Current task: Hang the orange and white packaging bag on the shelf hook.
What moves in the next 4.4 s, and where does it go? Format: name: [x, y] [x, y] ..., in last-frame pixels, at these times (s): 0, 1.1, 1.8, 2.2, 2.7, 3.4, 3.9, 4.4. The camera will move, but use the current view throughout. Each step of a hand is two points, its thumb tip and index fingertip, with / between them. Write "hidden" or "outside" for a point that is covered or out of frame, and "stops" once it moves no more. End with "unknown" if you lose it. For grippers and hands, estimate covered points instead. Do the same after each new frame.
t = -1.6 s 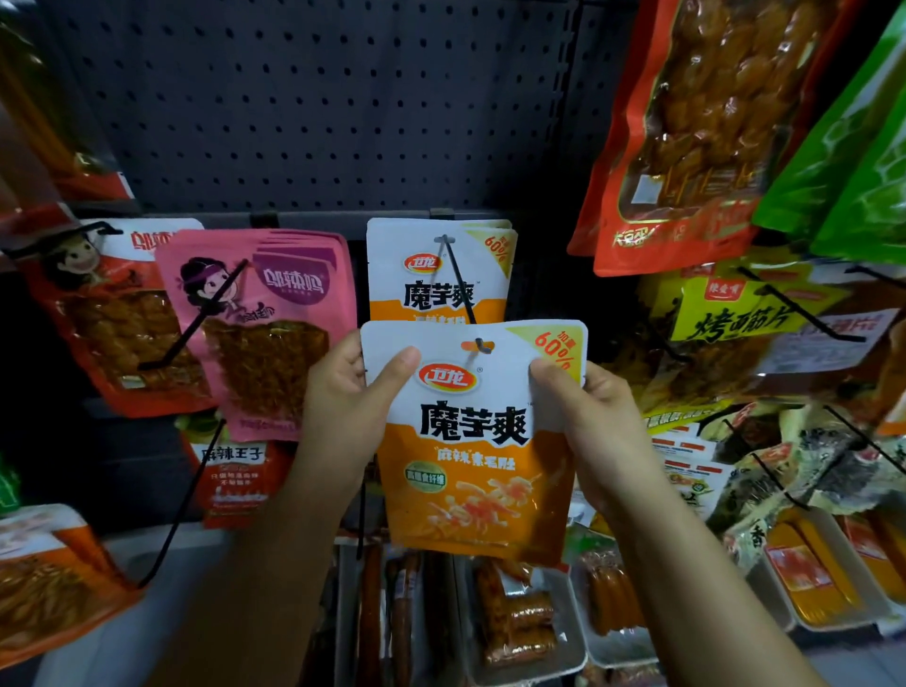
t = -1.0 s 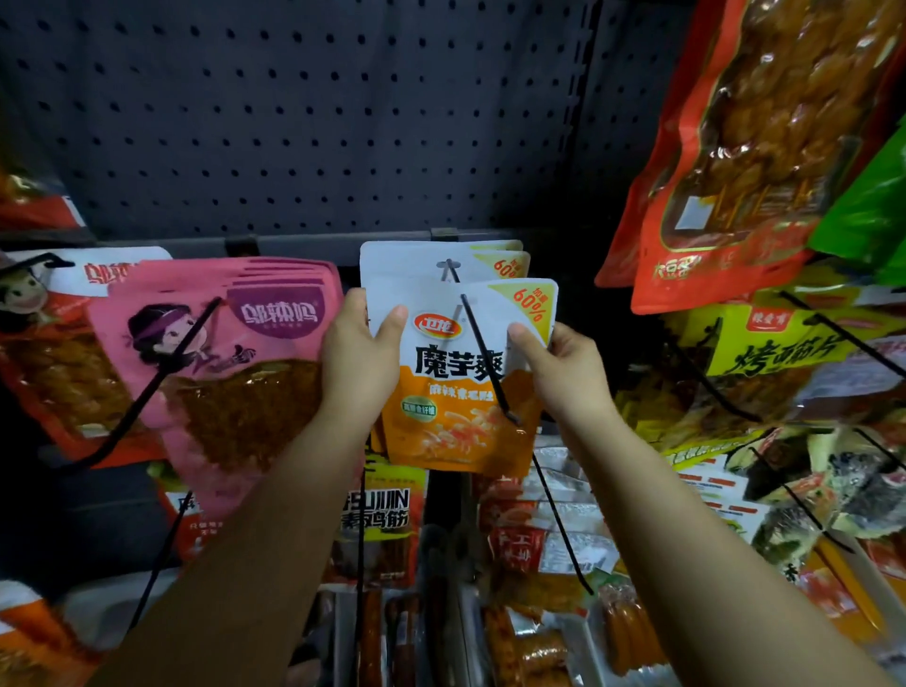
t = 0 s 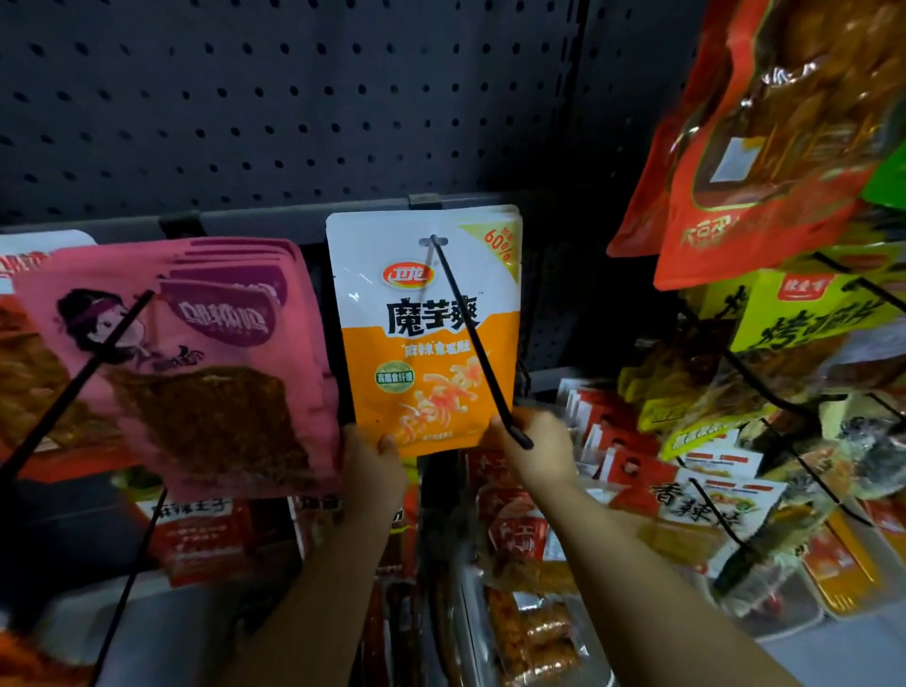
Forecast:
orange and white snack bag: [428, 333] hidden hidden hidden hidden hidden [435, 314] [435, 314]
left hand: [386, 437]/[371, 429] outside outside outside outside outside outside [524, 679]/[524, 636]
right hand: [496, 412]/[502, 441] outside outside outside outside outside outside outside/[741, 652]

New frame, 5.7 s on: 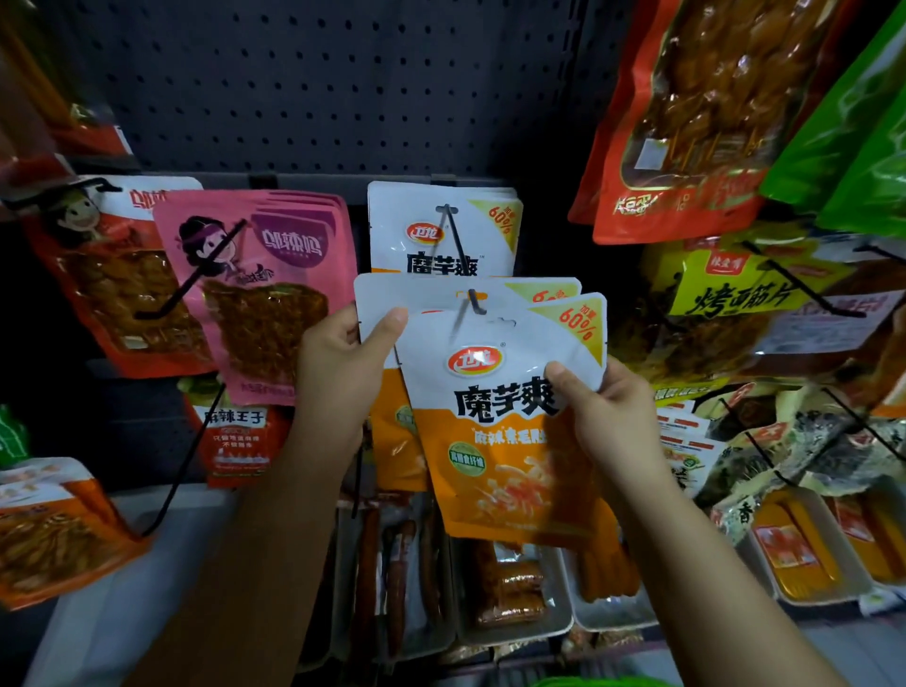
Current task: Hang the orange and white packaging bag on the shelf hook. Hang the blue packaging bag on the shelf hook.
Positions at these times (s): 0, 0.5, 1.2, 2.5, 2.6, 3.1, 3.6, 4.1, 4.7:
orange and white snack bag: [403, 375] [417, 290] [438, 256] [438, 256] [438, 256] hidden hidden hidden hidden
orange and white snack bag: [503, 418] [483, 321] [479, 358] [443, 369] [440, 349] [434, 283] [433, 279] [455, 283] [455, 283]
left hand: [400, 308]/[407, 300] [394, 227]/[383, 231] [420, 284]/[346, 260] [401, 329]/[397, 311] [397, 323]/[392, 307] [390, 239]/[370, 227] [389, 242]/[370, 216] [412, 402]/[381, 343] outside
right hand: [548, 363]/[546, 354] [511, 285]/[512, 283] [525, 341]/[526, 325] [532, 334]/[521, 340] [531, 336]/[525, 348] [508, 279]/[513, 291] [505, 274]/[513, 279] [507, 402]/[517, 390] outside

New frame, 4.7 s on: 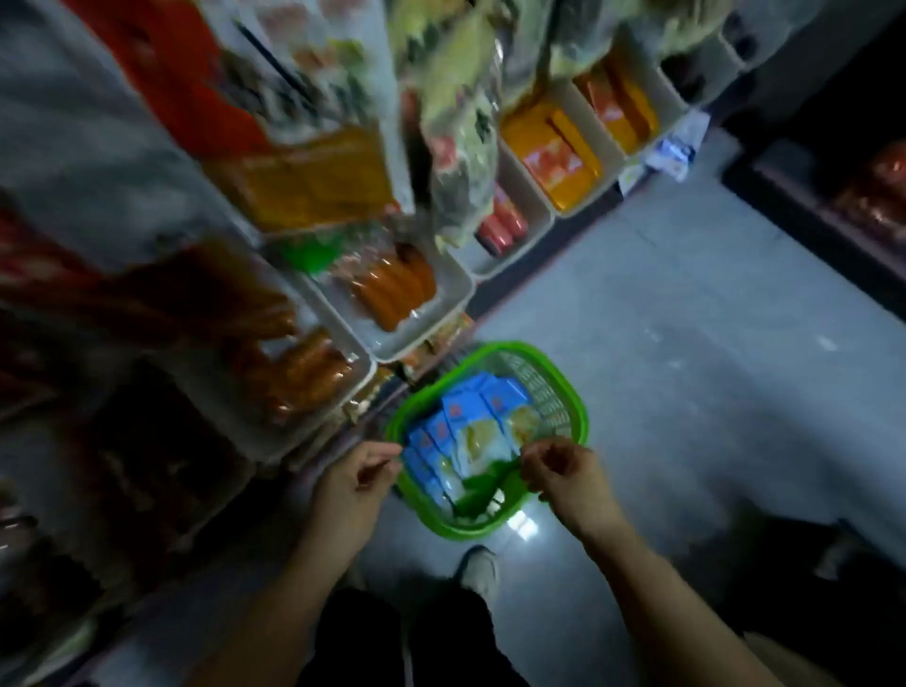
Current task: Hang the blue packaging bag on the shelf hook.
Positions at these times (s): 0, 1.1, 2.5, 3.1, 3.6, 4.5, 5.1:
blue snack bag: [476, 432] [446, 443] [434, 458] hidden hidden hidden hidden
blue snack bag: [515, 414] [509, 411] [539, 476] hidden hidden hidden hidden
left hand: [390, 473]/[402, 457] [437, 441]/[420, 437] [421, 445]/[416, 449] unknown
right hand: [525, 459]/[522, 467] [488, 432]/[489, 429] [548, 434]/[545, 448] unknown

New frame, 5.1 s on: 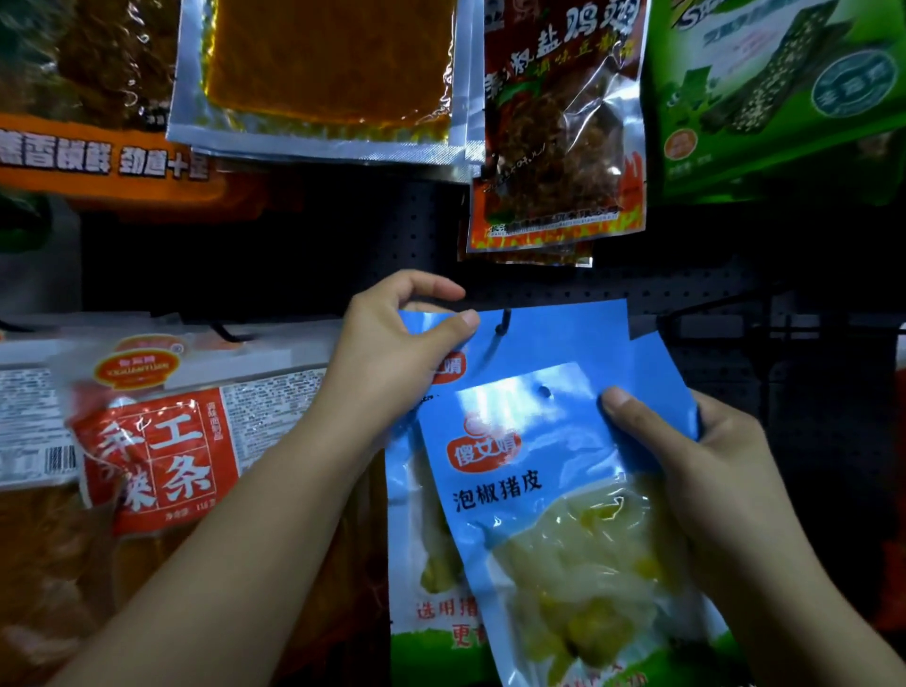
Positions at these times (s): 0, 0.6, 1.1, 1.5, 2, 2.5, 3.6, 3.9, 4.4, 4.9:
blue snack bag: [453, 411] [458, 401] [470, 378] [484, 378] hidden hidden hidden hidden hidden hidden
blue snack bag: [573, 531] [539, 495] [534, 475] [561, 502] [559, 493] [525, 485] [490, 410] [490, 407] [495, 412] hidden
left hand: [477, 309]/[465, 296] [442, 342]/[423, 310] [444, 350]/[418, 324] [472, 340]/[429, 308] [501, 353]/[484, 349] [465, 309]/[453, 295] [445, 361]/[431, 365] [449, 386]/[430, 392] [463, 591]/[455, 557] outside
right hand: [609, 395]/[599, 391] [558, 378]/[557, 392] [549, 375]/[554, 388] [572, 386]/[573, 391] [597, 355]/[596, 335] [565, 316]/[564, 313] [528, 370]/[549, 397] [527, 402]/[548, 432] [554, 542]/[571, 540] outside

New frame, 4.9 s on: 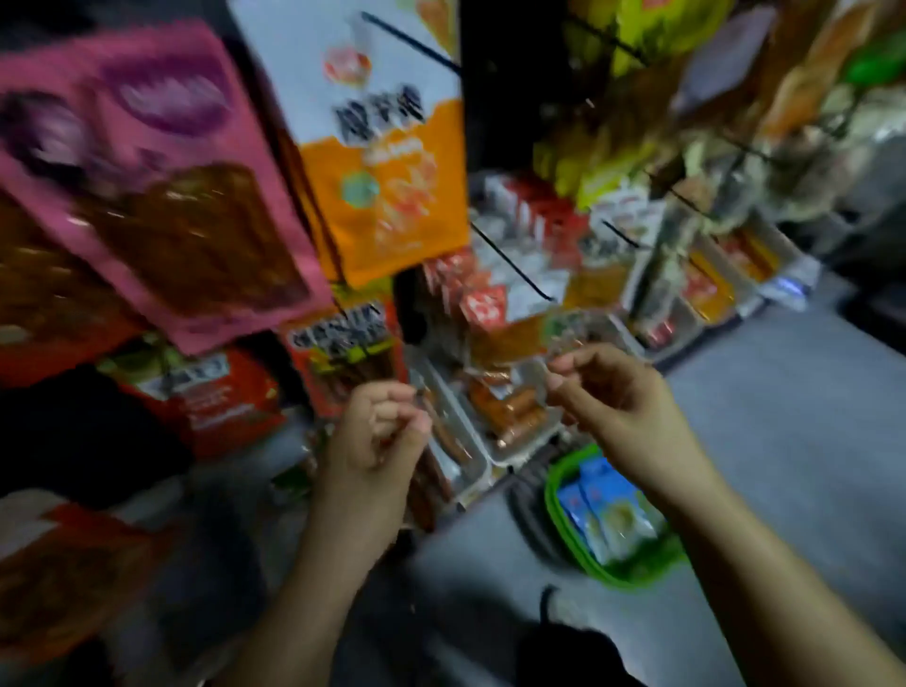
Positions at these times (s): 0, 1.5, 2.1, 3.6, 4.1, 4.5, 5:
blue snack bag: [583, 518] [582, 489] [678, 369] hidden hidden hidden outside
blue snack bag: [624, 510] [617, 501] [727, 415] hidden hidden outside outside
left hand: [424, 414]/[425, 399] [584, 488]/[576, 490] [628, 353]/[639, 355] unknown
right hand: [541, 384]/[547, 381] [626, 498]/[626, 491] [728, 388]/[729, 381] unknown

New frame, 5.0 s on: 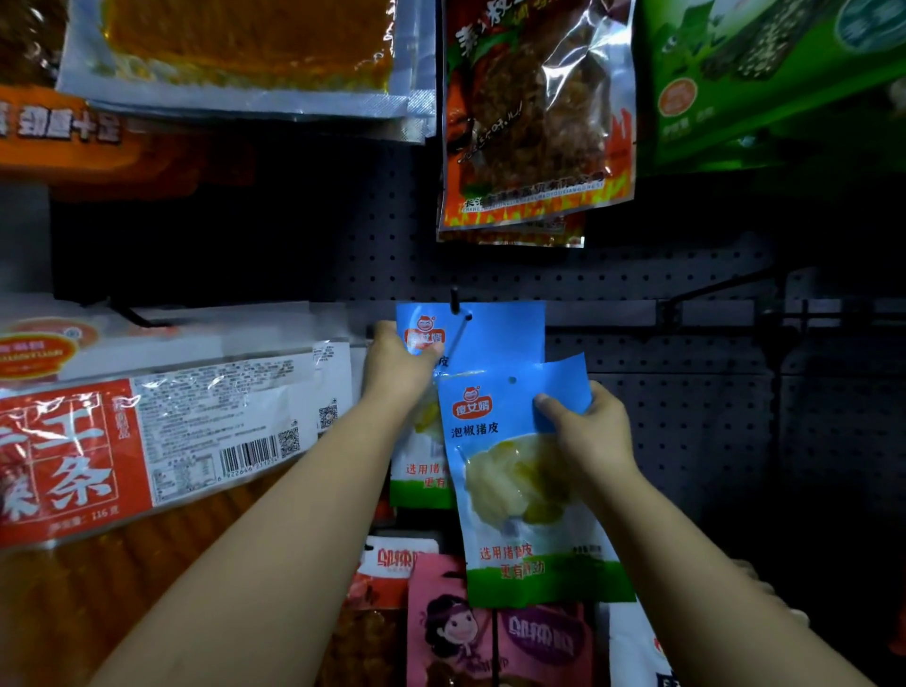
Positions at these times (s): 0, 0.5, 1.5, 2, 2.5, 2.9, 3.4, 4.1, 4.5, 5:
blue snack bag: [446, 382] [463, 327] hidden hidden hidden hidden hidden hidden hidden hidden
blue snack bag: [527, 482] [529, 474] [454, 478] [467, 437] [471, 413] [471, 406] [474, 411] hidden hidden hidden
left hand: [436, 340]/[412, 334] [474, 369]/[441, 338] [398, 296]/[401, 309] [430, 314]/[426, 323] [440, 368]/[412, 362] [434, 453]/[408, 442] [427, 559]/[425, 550] outside unknown
right hand: [541, 391]/[550, 388] [555, 385]/[558, 361] [510, 282]/[517, 329] [521, 363]/[514, 392] [514, 344]/[525, 377] [508, 458]/[518, 486] [526, 528]/[549, 567] unknown

